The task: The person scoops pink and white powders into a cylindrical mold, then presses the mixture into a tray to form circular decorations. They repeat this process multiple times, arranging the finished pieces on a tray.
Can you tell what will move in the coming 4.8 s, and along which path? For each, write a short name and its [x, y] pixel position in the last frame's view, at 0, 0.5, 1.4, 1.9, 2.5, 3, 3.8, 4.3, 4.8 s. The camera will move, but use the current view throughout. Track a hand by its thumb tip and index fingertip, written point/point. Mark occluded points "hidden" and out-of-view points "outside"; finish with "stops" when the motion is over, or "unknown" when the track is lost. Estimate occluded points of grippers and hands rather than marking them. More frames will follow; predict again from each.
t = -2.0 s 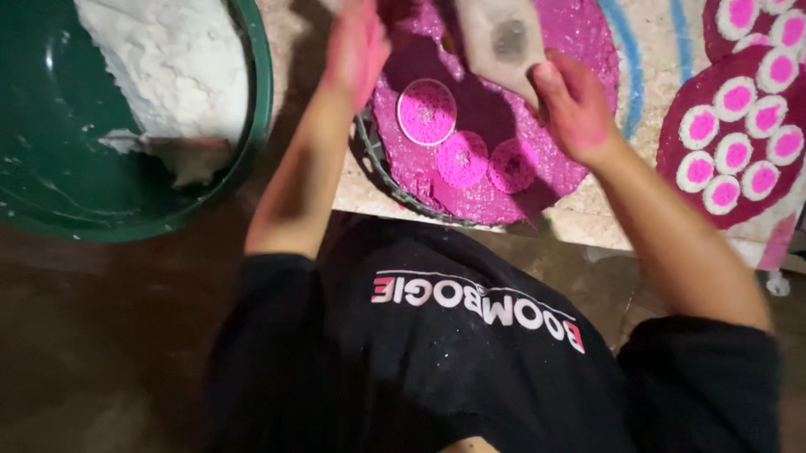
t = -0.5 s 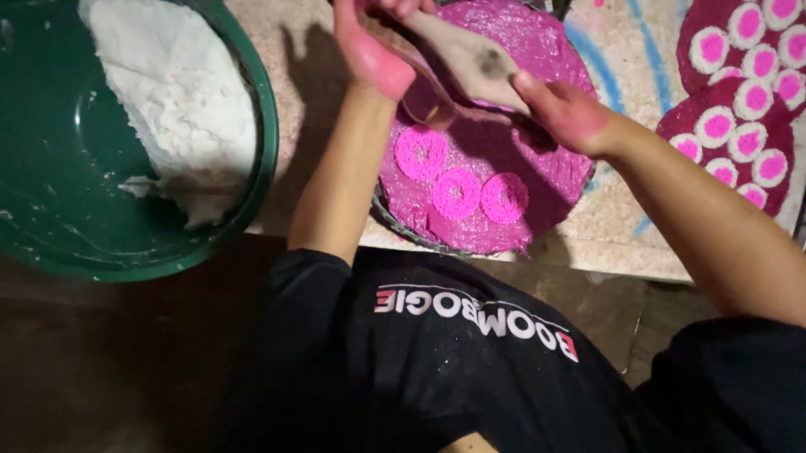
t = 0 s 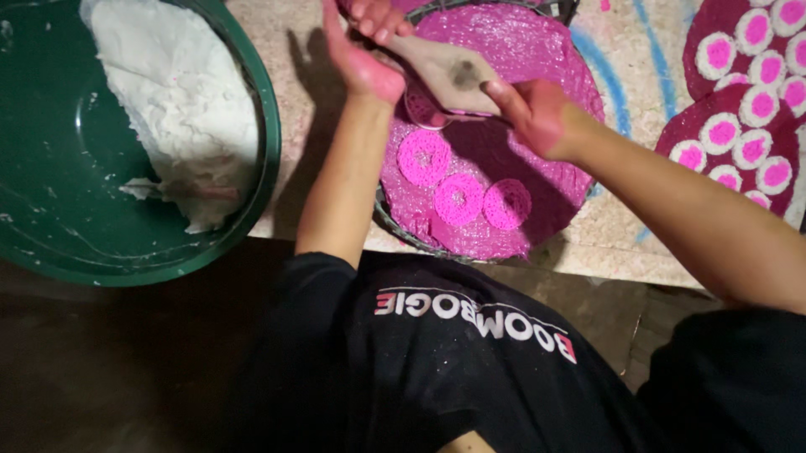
wooden dough press with brass nozzle: [447, 78] [433, 60] [647, 116] [685, 183] [485, 361] [204, 350] outside outside outside
thin white ring mold: [431, 103] [431, 103] [440, 79] [469, 36] [449, 33] stops
left hand: outside/[355, 18] outside/[344, 4] [449, 107]/[422, 24] [501, 92]/outside [500, 370]/[498, 360] [142, 332]/[183, 328] outside outside outside
right hand: [491, 83]/[509, 124] [474, 75]/[479, 87] [656, 181]/[607, 180] [663, 244]/[634, 239] [578, 365]/[573, 274] [330, 356]/[365, 304] outside outside outside

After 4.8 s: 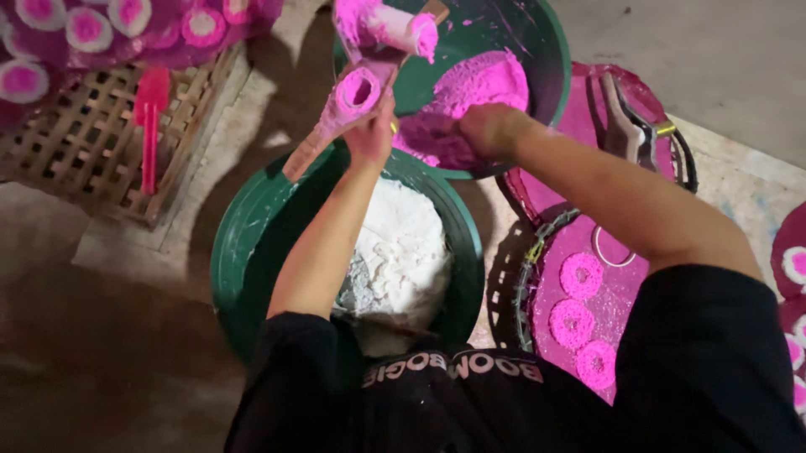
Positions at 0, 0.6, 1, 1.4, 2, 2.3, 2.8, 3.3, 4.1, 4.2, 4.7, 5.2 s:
wooden dough press with brass nozzle: [368, 65] [424, 166] [389, 221] [392, 234] [395, 243] [381, 235] [338, 195] [346, 182] [483, 238] [508, 267] [526, 377] [700, 354]
long wooden spatula coated in pink dough: [447, 126] [546, 175] [452, 259] [480, 248] [485, 270] [509, 253] [447, 221] [440, 202] [523, 143] [523, 143] hidden hidden
left hand: [391, 93]/[386, 88] [422, 181]/[422, 145] [388, 222]/[387, 197] [407, 256]/[424, 238] [412, 261]/[413, 230] [388, 253]/[389, 212] [353, 210]/[330, 173] [376, 198]/[340, 145] [435, 288]/[461, 270] [456, 311]/[486, 277] [523, 406]/[546, 359] [630, 313]/[663, 296]
right hand: [467, 148]/[460, 138] [585, 188]/[562, 167] [503, 266]/[454, 236] [492, 275]/[461, 257] [479, 291]/[451, 258] [526, 286]/[483, 244] [500, 256]/[473, 209] [454, 237]/[439, 201] [571, 223]/[575, 125] [569, 296]/[605, 190] [566, 427]/[579, 418] outside/[687, 404]

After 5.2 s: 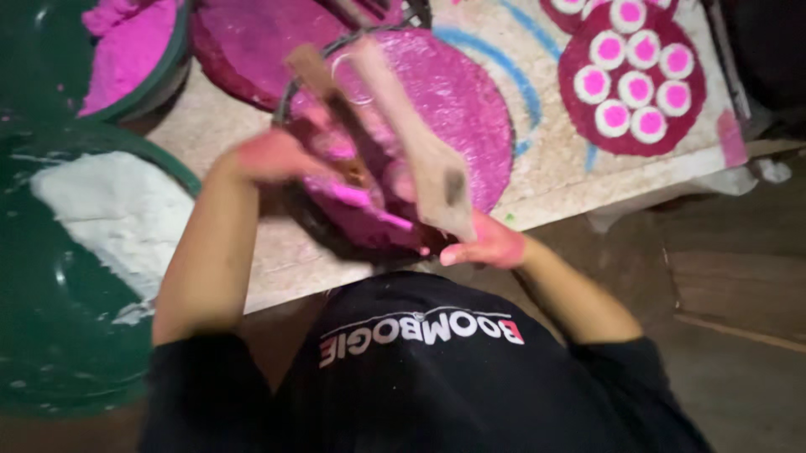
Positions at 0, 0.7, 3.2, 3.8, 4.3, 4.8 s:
wooden dough press with brass nozzle: [401, 176] [516, 134] [419, 104] [493, 114] [500, 115] [394, 128]
thin white ring mold: [356, 77] [356, 77] [356, 77] [385, 176] [361, 131] [360, 137]
left hand: [329, 178]/[351, 143] [365, 236]/[334, 220] [297, 108]/[320, 93] [397, 204]/[365, 143] [370, 144]/[334, 93] [259, 88]/[296, 94]
right hand: [444, 262]/[420, 225] [532, 210]/[498, 189] [466, 110]/[467, 116] [550, 138]/[498, 145] [554, 142]/[498, 161] [439, 122]/[453, 159]

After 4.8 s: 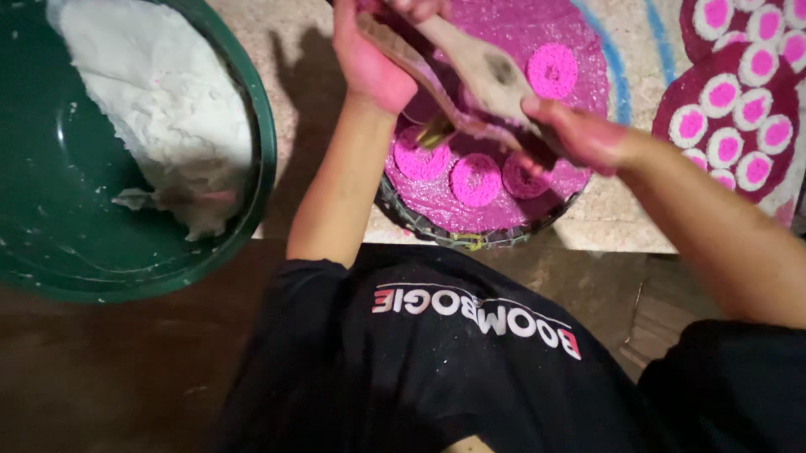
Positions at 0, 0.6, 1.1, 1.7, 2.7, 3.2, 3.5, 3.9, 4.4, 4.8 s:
wooden dough press with brass nozzle: [476, 91] [450, 68] [435, 51] [534, 7] [721, 176] [460, 314] [314, 437] [4, 298] outside outside
thin white ring mold: [426, 85] [426, 95] [426, 95] [417, 81] [497, 108] [478, 122] stops
left hand: outside/[384, 4] outside/[356, 16] outside [434, 69]/[399, 19] [497, 134]/[498, 52] [479, 304]/[520, 264] [302, 443]/[286, 424] outside/[20, 308] outside outside
right hand: [526, 103]/[518, 149] [489, 84]/[512, 118] [472, 75]/[480, 96] [571, 32]/[562, 67] [716, 248]/[653, 229] [554, 331]/[577, 261] [426, 445]/[434, 349] [154, 318]/[228, 259] unknown

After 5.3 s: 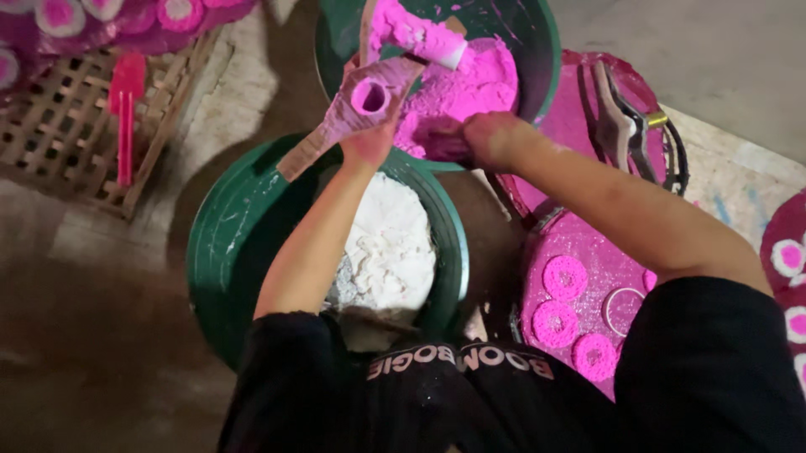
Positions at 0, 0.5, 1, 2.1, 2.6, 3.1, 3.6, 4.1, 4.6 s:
wooden dough press with brass nozzle: [378, 78] [398, 138] [397, 176] [374, 201] [340, 130] [357, 123] [276, 79] [534, 251] [636, 410]
long wooden spatula coated in pink dough: [456, 136] [545, 169] [537, 208] [530, 254] [496, 203] [450, 172] [480, 127] [478, 107] hidden
left hand: [399, 89]/[379, 69] [417, 157]/[413, 125] [414, 198]/[423, 184] [392, 226]/[393, 171] [368, 151]/[354, 120] [375, 146]/[357, 103] [318, 102]/[308, 81] [481, 281]/[505, 255] [636, 419]/[664, 397]
right hand: [467, 158]/[461, 139] [588, 183]/[565, 162] [567, 215]/[551, 186] [540, 269]/[522, 235] [532, 232]/[525, 211] [460, 213]/[449, 174] [509, 163]/[497, 137] [683, 238]/[649, 144] [670, 446]/[706, 436]

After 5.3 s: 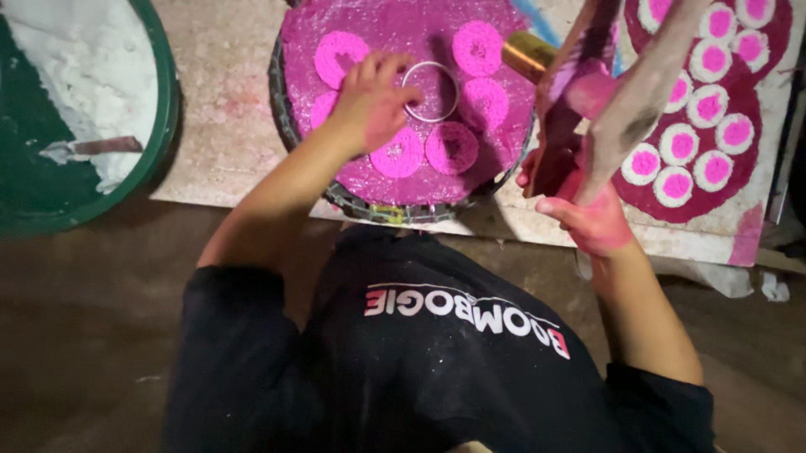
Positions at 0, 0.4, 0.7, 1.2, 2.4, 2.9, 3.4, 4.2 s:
wooden dough press with brass nozzle: [592, 101] [579, 87] [465, 160] [451, 91] [466, 88] [561, 56] [652, 133] [590, 98]
thin white ring mold: [428, 92] [424, 99] [424, 120] [424, 120] [424, 120] [429, 105] [418, 35] [375, 91]
left hand: [399, 113]/[418, 99] [414, 138]/[427, 93] [332, 53]/[424, 9] [334, 6]/[382, 24] [362, 18]/[397, 34] [431, 135]/[426, 60] [415, 77]/outside [334, 172]/[291, 137]
right hand: [535, 208]/[539, 148] [548, 202]/[538, 147] [529, 188]/[475, 228] [503, 109]/[502, 164] [497, 105]/[509, 144] [592, 97]/[545, 101] [663, 203]/[606, 154] [606, 164]/[552, 131]

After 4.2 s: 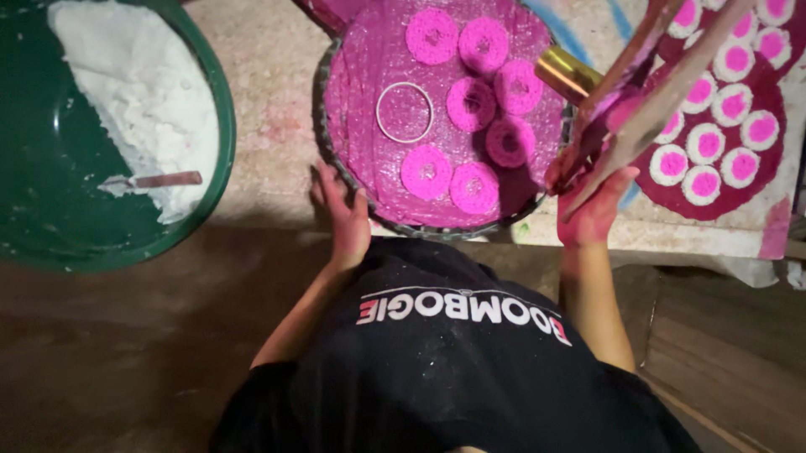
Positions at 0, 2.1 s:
wooden dough press with brass nozzle: [623, 113] [426, 59]
round tray with pink liner: [445, 113] [426, 115]
left hand: [365, 185]/[324, 152] outside/[341, 17]
right hand: [642, 179]/[583, 145] [459, 73]/[482, 91]

